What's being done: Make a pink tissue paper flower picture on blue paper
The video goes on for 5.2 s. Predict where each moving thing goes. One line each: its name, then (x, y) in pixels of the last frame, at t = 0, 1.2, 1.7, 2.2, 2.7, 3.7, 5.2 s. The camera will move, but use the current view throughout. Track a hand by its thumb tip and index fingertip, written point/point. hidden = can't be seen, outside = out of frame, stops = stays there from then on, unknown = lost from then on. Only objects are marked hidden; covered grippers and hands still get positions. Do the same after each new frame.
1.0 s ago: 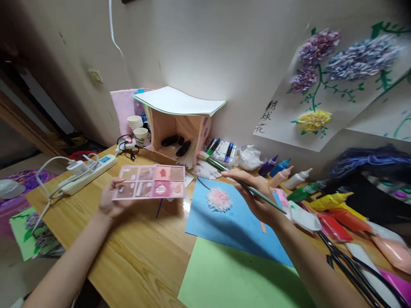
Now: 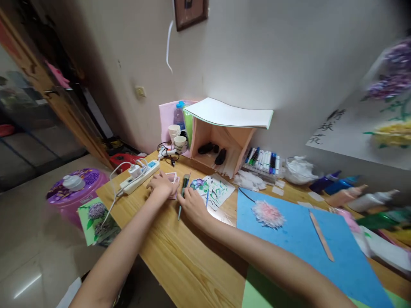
flat peach craft stick: (322, 236) (322, 236) (322, 236) (322, 236) (322, 236) (330, 218) (401, 272)
white marker with black tip: hidden hidden hidden hidden hidden (260, 156) (387, 299)
left hand: (177, 170)/(172, 166) (231, 212)/(213, 192) (248, 229)/(234, 208) (246, 198)/(244, 191) (267, 163)/(256, 167) (267, 166)/(261, 176) (335, 288)/(298, 283)

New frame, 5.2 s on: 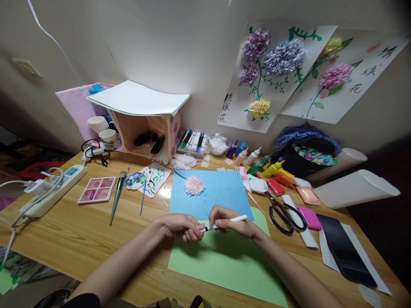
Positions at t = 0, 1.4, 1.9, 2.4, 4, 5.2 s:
white marker with black tip: (230, 222) (253, 207) hidden hidden (227, 197) (224, 195)
left hand: (208, 228)/(194, 234) (166, 192)/(169, 192) unknown
right hand: (217, 223)/(213, 225) (247, 204)/(240, 202) unknown

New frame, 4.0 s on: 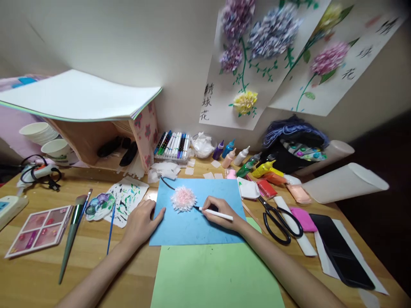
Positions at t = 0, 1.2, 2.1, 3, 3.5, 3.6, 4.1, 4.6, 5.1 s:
white marker with black tip: (216, 214) (213, 212) (227, 218) (254, 221) (220, 208) (217, 208) stops
right hand: (205, 213)/(205, 213) (204, 212)/(204, 211) (215, 216)/(219, 217) (238, 220)/(241, 219) (206, 210)/(208, 207) (204, 210)/(206, 208) stops

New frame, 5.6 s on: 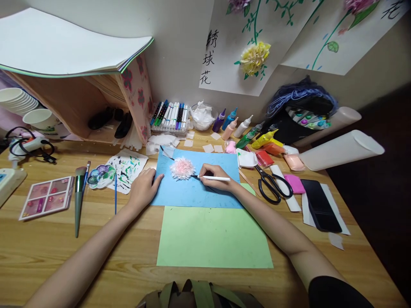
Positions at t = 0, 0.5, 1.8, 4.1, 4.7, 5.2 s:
white marker with black tip: (214, 178) (215, 178) (217, 176) (219, 173) (212, 169) (216, 168)
left hand: (163, 175)/(154, 182) (162, 175)/(155, 182) (163, 175)/(156, 182) (173, 171)/(180, 165) (167, 168)/(169, 171) (168, 168)/(169, 171)
right hand: (203, 179)/(203, 179) (205, 179)/(205, 178) (207, 178)/(208, 177) (203, 171)/(207, 176) (195, 170)/(202, 174) (200, 171)/(208, 175)

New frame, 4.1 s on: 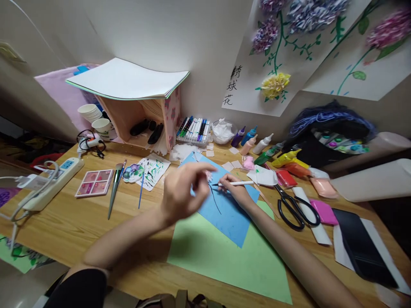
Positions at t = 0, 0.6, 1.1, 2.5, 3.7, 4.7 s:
white marker with black tip: (236, 183) (229, 179) (232, 179) (232, 180) (231, 184) (237, 193)
left hand: (195, 172)/(202, 168) (186, 173)/(188, 175) stops
right hand: (220, 179)/(223, 185) (212, 178)/(219, 183) (217, 180)/(224, 184) (216, 180)/(224, 185) (217, 189)/(226, 190) (220, 191)/(227, 197)

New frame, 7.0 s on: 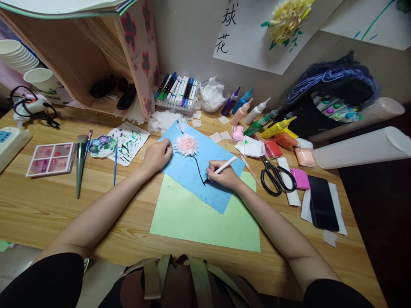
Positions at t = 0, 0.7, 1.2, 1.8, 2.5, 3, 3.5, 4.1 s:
white marker with black tip: (222, 168) (222, 169) (221, 166) (226, 163) (214, 161) (213, 163) (214, 164) (212, 167)
left hand: (169, 147)/(171, 149) (169, 147)/(171, 149) (169, 147)/(170, 150) (154, 140)/(158, 139) (165, 142)/(162, 144) stops
right hand: (207, 173)/(216, 177) (208, 175)/(217, 178) (204, 166)/(204, 165) (210, 168)/(215, 168) (201, 159)/(202, 160) (200, 161)/(200, 161) (201, 161)/(201, 161) (201, 165)/(200, 164)

